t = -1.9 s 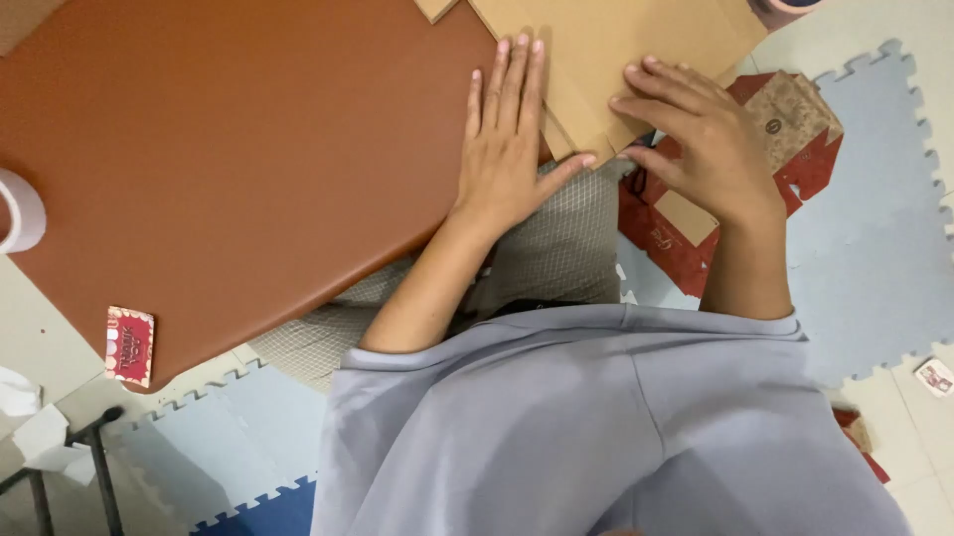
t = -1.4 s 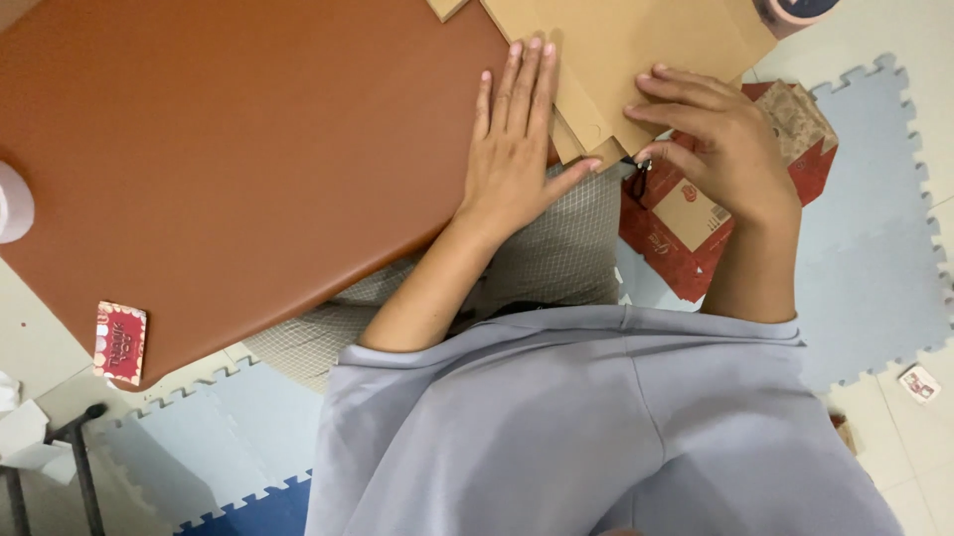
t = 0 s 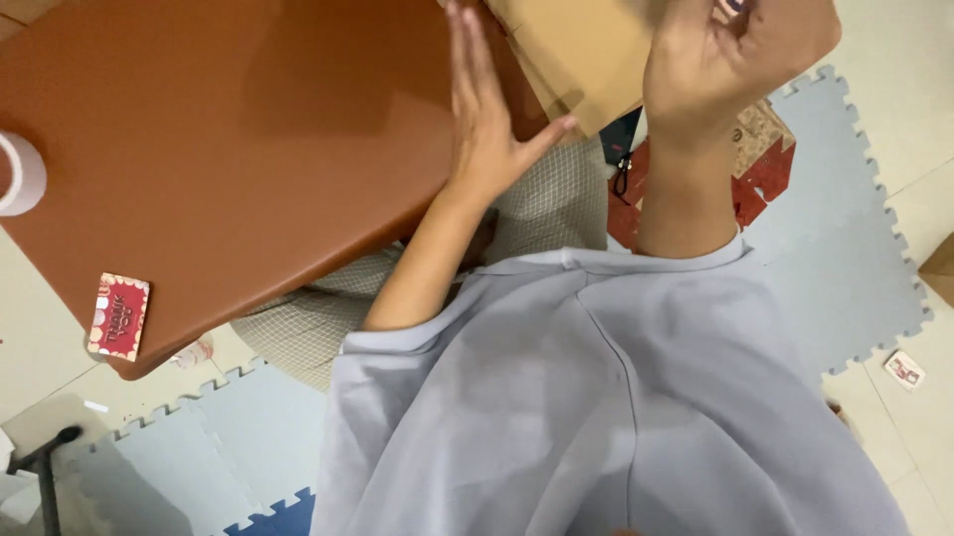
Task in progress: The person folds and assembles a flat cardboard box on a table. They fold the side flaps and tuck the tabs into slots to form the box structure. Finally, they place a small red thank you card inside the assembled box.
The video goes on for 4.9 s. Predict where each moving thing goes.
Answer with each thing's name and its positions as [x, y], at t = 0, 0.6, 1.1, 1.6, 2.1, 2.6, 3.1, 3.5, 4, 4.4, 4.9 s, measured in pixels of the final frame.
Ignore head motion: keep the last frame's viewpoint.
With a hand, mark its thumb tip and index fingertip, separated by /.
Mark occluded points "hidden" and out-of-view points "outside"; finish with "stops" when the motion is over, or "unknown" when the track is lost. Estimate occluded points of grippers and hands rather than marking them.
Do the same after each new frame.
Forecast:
flat brown cardboard box blank: [581, 52] [236, 194] [270, 154] [284, 164] [293, 178] [296, 142] [308, 151] [305, 155] [308, 156] [303, 156] [297, 183]
left hand: [580, 126]/[469, 29] [358, 284]/[336, 229] [300, 237]/[284, 204] [341, 277]/[343, 266] [318, 291]/[318, 282] [317, 249]/[313, 254] [306, 242]/[297, 235] [296, 246]/[296, 239] [296, 247]/[299, 233] [330, 258]/[300, 227] [319, 299]/[328, 291]
right hand: outside/[720, 37] [419, 192]/[415, 140] [451, 193]/[459, 202] [416, 211]/[393, 205] [426, 214]/[416, 219] [409, 214]/[405, 197] [404, 180]/[400, 178] [333, 250]/[320, 252] [397, 211]/[377, 212] [349, 250]/[325, 230] [426, 235]/[413, 240]

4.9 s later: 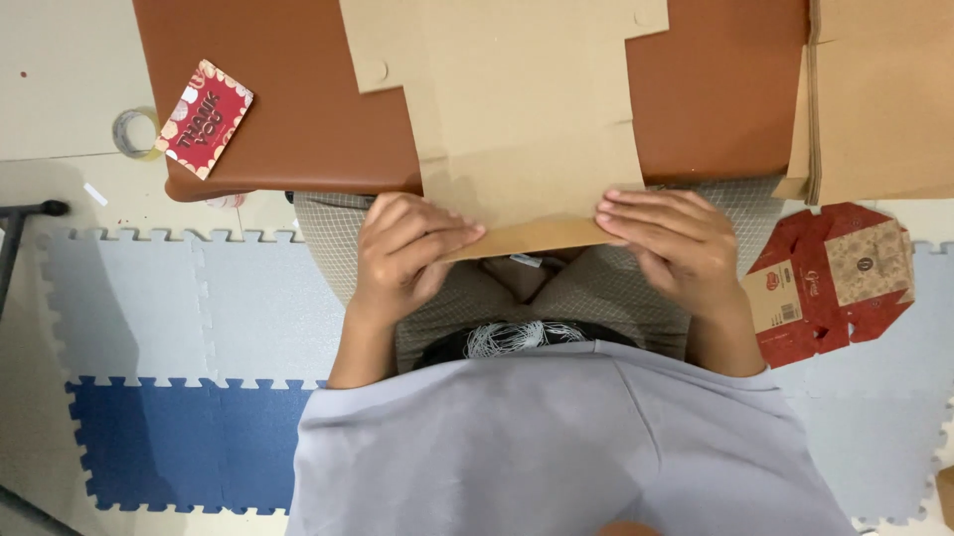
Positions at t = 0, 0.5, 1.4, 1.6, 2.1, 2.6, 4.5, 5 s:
flat brown cardboard box blank: [514, 89] [513, 64] [509, 82] [508, 80] [509, 81] [510, 80] [493, 85] [487, 88]
left hand: [466, 234]/[477, 230] [434, 83]/[406, 94] [431, 83]/[414, 74] [431, 82]/[415, 73] [487, 165]/[446, 79] [386, 119]/[398, 103] [477, 97]/[459, 30] [476, 96]/[458, 27]
right hand: [611, 223]/[596, 221] [596, 69]/[620, 23] [553, 207]/[564, 152] [508, 213]/[520, 154] [537, 119]/[536, 63] [527, 151]/[541, 89] unknown

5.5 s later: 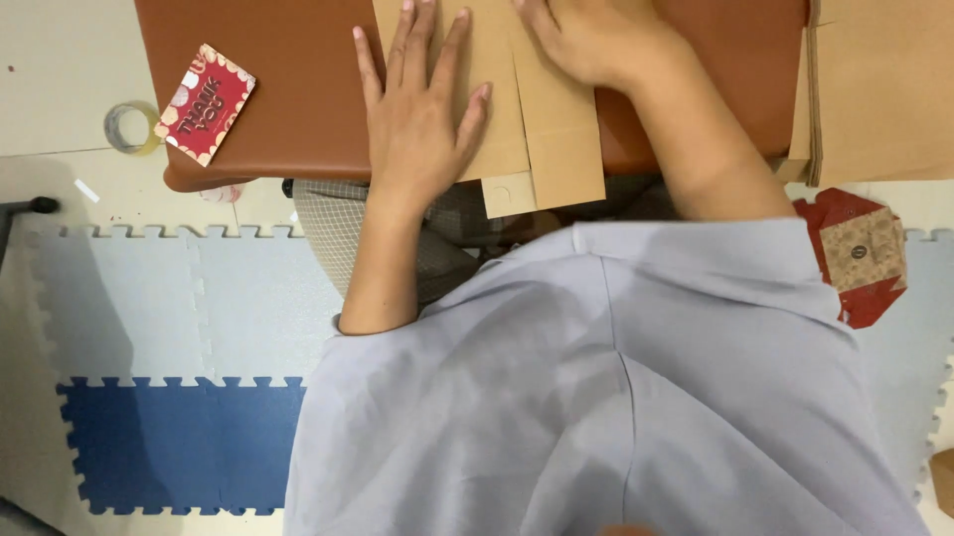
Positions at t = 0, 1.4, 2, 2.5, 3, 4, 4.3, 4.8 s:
flat brown cardboard box blank: [495, 74] [549, 53] [504, 45] [483, 40] [488, 43] [482, 45] [477, 48] [532, 46]
left hand: [488, 82]/[464, 10] [400, 147]/[416, 128] [430, 141]/[423, 105] [484, 102]/[452, 15] [505, 120]/[475, 36] [492, 106]/[453, 22] [440, 99]/[426, 4] [423, 93]/[421, 1]

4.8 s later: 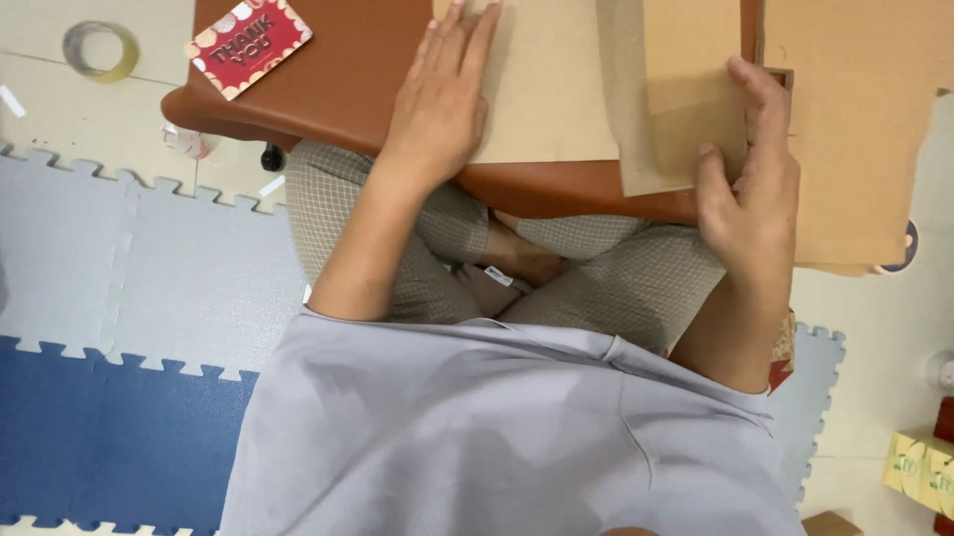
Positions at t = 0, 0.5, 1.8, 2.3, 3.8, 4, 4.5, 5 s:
flat brown cardboard box blank: [589, 74] [528, 63] [536, 72] [533, 68] [530, 58] [535, 57] [545, 46] [533, 51]
left hand: [464, 92]/[492, 9] [396, 15]/outside [617, 157]/[645, 127] [557, 221]/[625, 131] [544, 100]/[569, 83] [528, 160]/[540, 84] [490, 85]/[499, 50] [414, 76]/[411, 64]
right hand: [714, 156]/[729, 69] [657, 144]/[641, 133] [653, 159]/[632, 149] [655, 175]/[643, 144] [604, 163]/[590, 129] [565, 141]/[563, 119] [528, 101]/[536, 89] [510, 113]/[495, 106]

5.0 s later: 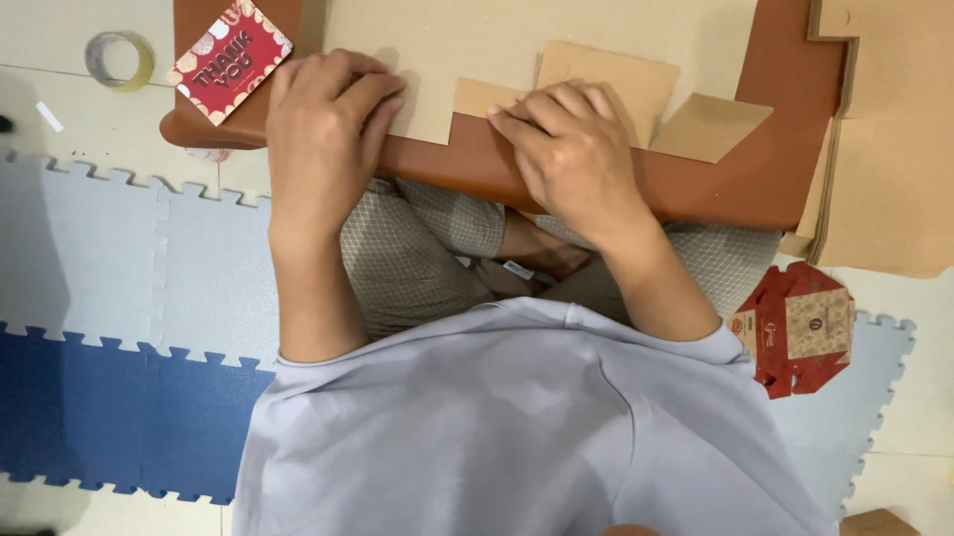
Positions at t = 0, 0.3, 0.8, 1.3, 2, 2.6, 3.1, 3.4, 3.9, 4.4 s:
flat brown cardboard box blank: [529, 52] [519, 49] [519, 37] [523, 41] [522, 46] [586, 38] [607, 66] [597, 72] [579, 60] [576, 63]
left hand: [399, 90]/[395, 77] [329, 88]/[334, 64] [330, 76]/[312, 23] [290, 52]/[315, 44] [277, 50]/[294, 28] [296, 33]/[324, 5] unknown
right hand: [507, 122]/[490, 115] [465, 131]/[472, 106] [437, 78]/[426, 60] [338, 109]/[333, 80] [307, 92]/[294, 77] [718, 167]/[748, 117] [566, 182]/[578, 139] [664, 189]/[755, 134] [665, 208]/[643, 163] [647, 177]/[639, 158]

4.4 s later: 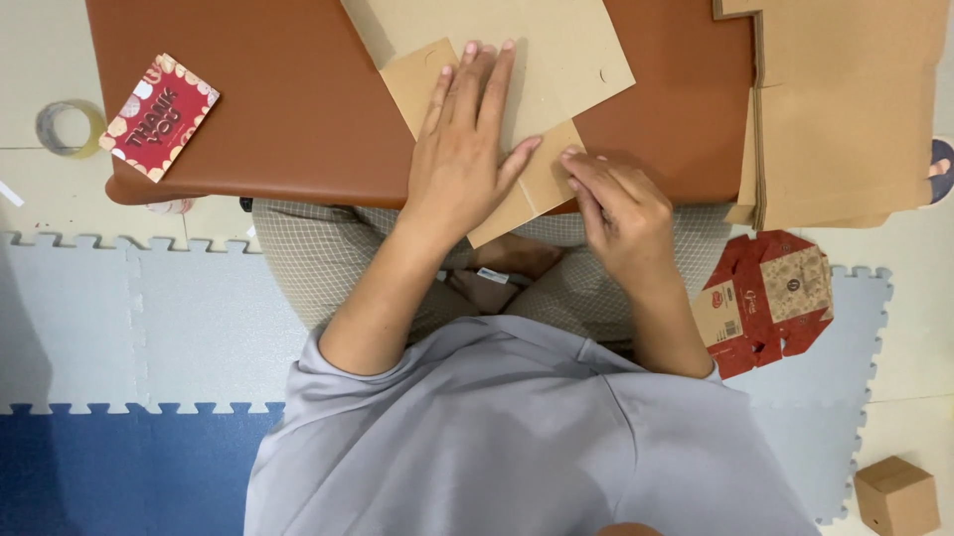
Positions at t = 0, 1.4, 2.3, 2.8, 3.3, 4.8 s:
flat brown cardboard box blank: [489, 77] [465, 80] [460, 69] [451, 64] [456, 82] [498, 59]
left hand: [541, 133]/[509, 49] [537, 148]/[505, 70] [535, 146]/[506, 75] [534, 149]/[506, 76] [524, 148]/[496, 108] [531, 151]/[544, 172]
right hand: [577, 175]/[565, 158] [510, 37]/outside unknown

